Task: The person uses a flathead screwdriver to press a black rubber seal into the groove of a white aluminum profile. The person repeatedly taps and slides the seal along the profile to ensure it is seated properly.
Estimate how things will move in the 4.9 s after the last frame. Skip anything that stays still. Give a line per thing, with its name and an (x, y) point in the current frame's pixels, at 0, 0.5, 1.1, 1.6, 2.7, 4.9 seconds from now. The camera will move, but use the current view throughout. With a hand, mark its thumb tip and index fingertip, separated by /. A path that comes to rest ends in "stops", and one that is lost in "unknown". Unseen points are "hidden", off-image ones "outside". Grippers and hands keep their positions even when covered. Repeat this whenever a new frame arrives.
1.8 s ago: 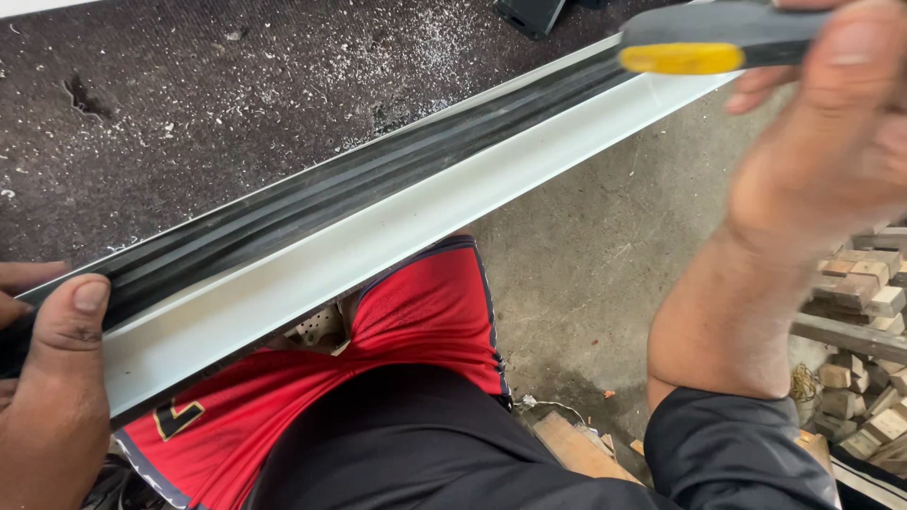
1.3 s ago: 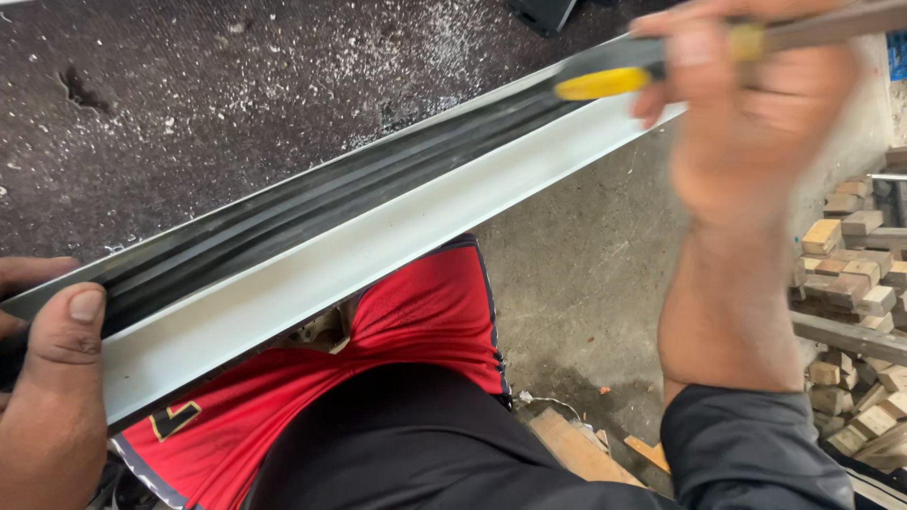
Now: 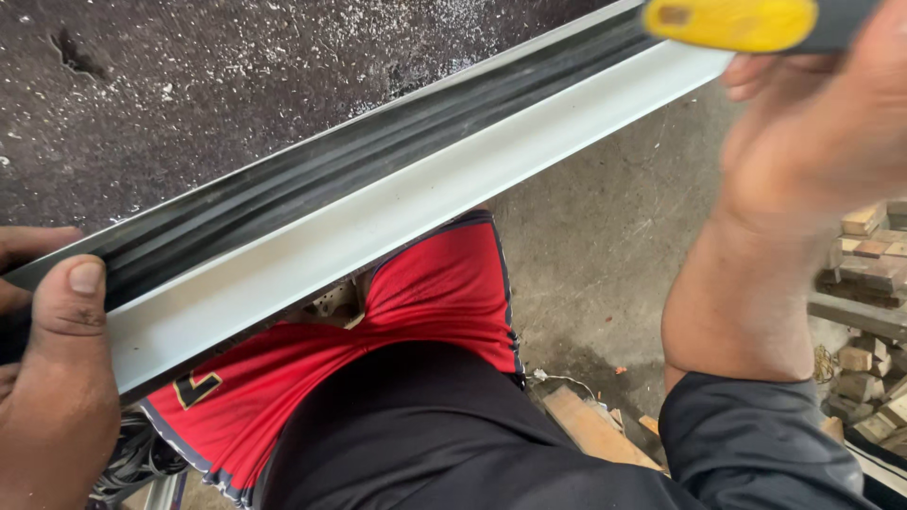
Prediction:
screwdriver-like tool with black and yellow handle: (794, 24) (796, 18) (776, 27) (766, 8) (669, 22) hidden
long black ribbed rubber seal: (347, 156) (340, 171) (324, 166) (322, 171) (319, 175) hidden
left hand: (86, 287)/(78, 294) (88, 282)/(61, 320) (95, 291)/(77, 333) (96, 281)/(76, 332) (87, 280)/(74, 325) unknown
right hand: (687, 3)/(660, 21) outside (723, 20)/(682, 16) outside (604, 37)/(577, 40) unknown

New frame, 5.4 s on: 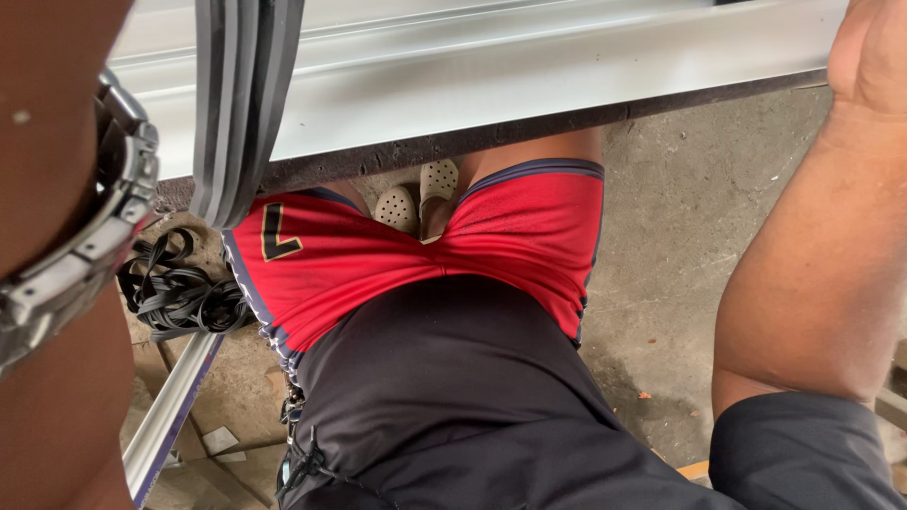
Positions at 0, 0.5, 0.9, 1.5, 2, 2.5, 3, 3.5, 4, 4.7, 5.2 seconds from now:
long black ribbed rubber seal: hidden (152, 163) (401, 7) (432, 14) (446, 25) (455, 14) (462, 8) (455, 15) (458, 17) outside (445, 8)
right hand: outside/(810, 1) outside/(813, 4) outside outside outside outside outside outside outside outside outside

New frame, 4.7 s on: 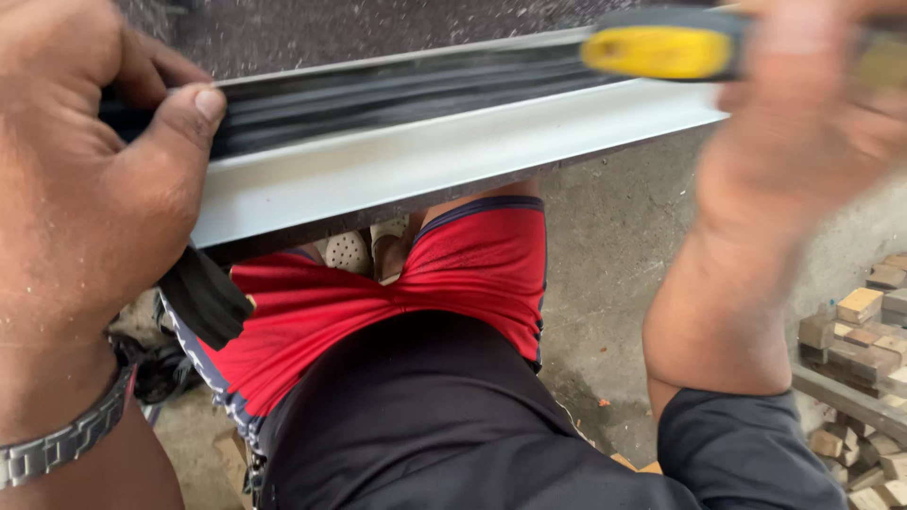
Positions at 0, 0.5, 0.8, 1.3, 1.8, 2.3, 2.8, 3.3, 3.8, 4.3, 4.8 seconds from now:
screwdriver-like tool with black and yellow handle: (808, 52) (721, 54) (729, 63) (688, 75) (774, 70) (839, 60) (777, 35) (876, 46) (821, 47) (779, 25) (783, 8)
long black ribbed rubber seal: (411, 86) (410, 96) (412, 100) (413, 89) (415, 92) (438, 93) (472, 89) (479, 83) (424, 108) (408, 115) (409, 117)
left hand: (206, 92)/(171, 141) (197, 110)/(176, 134) (205, 104)/(183, 131) (207, 103)/(194, 123) (204, 99)/(181, 129) (209, 102)/(171, 143) (175, 91)/(164, 122) (195, 85)/(173, 113) (209, 110)/(175, 142) (218, 116)/(184, 134) (219, 113)/(184, 133)
right hand: (812, 3)/(760, 12) (656, 33)/(669, 47) (681, 43)/(676, 48) (633, 44)/(633, 48) (760, 37)/(740, 29) (741, 37)/(738, 44) (684, 17)/(699, 37) (704, 40)/(753, 13) (680, 64)/(750, 19) (614, 87)/(663, 30) (600, 82)/(627, 30)

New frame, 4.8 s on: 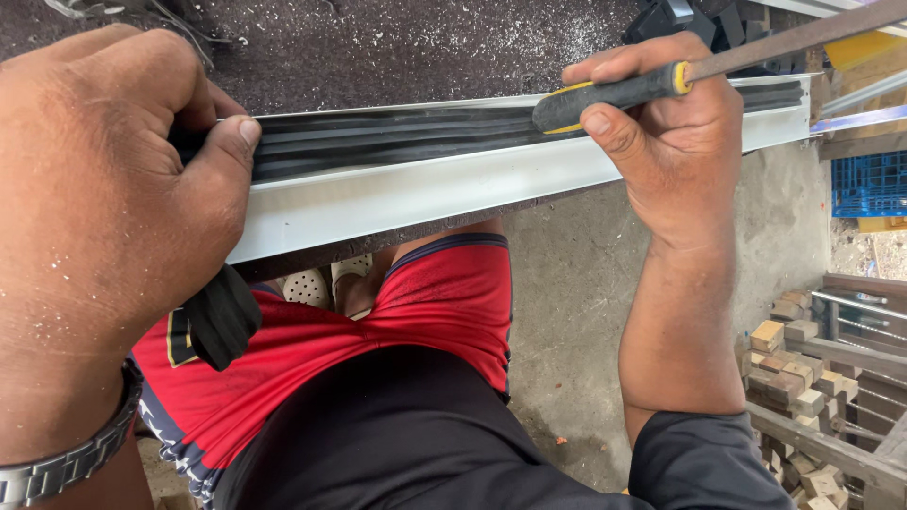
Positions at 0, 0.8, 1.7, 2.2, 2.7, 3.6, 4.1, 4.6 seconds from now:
screwdriver-like tool with black and yellow handle: (730, 61) (660, 123) (670, 92) (679, 129) (735, 126) (637, 102) (604, 120) (620, 133)
long black ribbed rubber seal: (425, 133) (400, 140) (397, 142) (402, 144) (406, 139) (377, 143) (360, 148) (352, 147)
left hand: (240, 121)/(206, 137) (260, 130)/(228, 143) (259, 145)/(232, 158) (252, 143)/(220, 170) (246, 152)/(225, 172) (255, 127)/(238, 151) (257, 121)/(235, 132) (261, 119)/(240, 131)
right hand: (588, 111)/(608, 72) (531, 92)/(539, 89) (518, 105)/(524, 107) (533, 97)/(546, 100) (562, 102)/(562, 107) (482, 104)/(475, 103) (459, 114)/(461, 113) (416, 123)/(419, 102)

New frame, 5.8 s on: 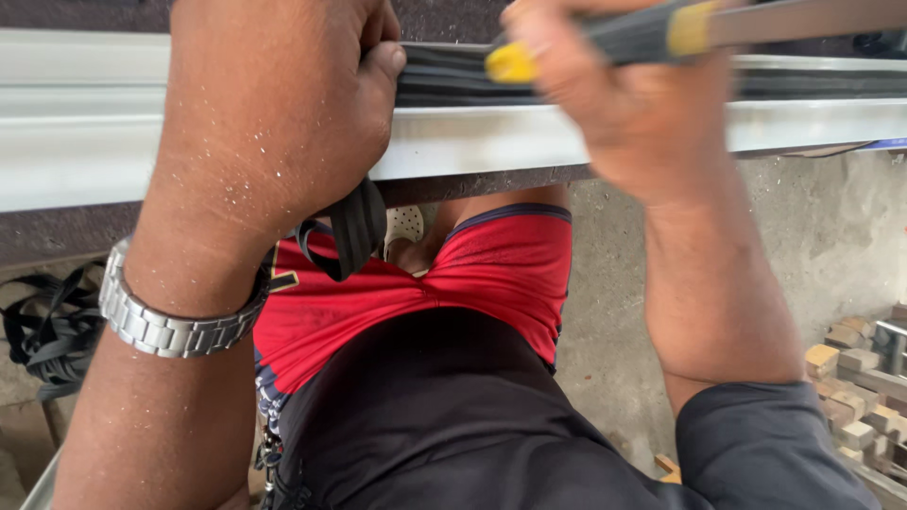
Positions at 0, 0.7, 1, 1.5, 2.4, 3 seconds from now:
screwdriver-like tool with black and yellow handle: (723, 25) (751, 57) (770, 72) (879, 94) (853, 64) outside
long black ribbed rubber seal: (453, 76) (484, 78) (490, 76) (525, 74) (608, 89) (700, 137)
left hand: (378, 54)/(373, 61) (377, 45)/(371, 58) (368, 52)/(366, 62) (371, 52)/(369, 60) (395, 39)/(377, 37) (640, 246)/(675, 143)
right hand: (533, 21)/(537, 32) (585, 48)/(585, 53) (606, 58)/(610, 59) (707, 47)/(689, 59) (784, 44)/(757, 78) outside/(848, 88)

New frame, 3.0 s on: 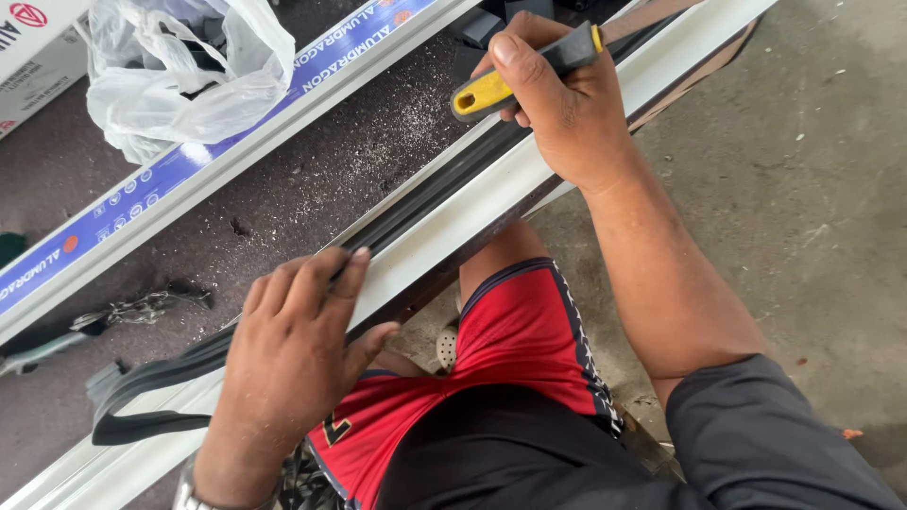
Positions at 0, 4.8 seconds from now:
long black ribbed rubber seal: (390, 222) (233, 311)
left hand: (394, 328)/(362, 248) outside

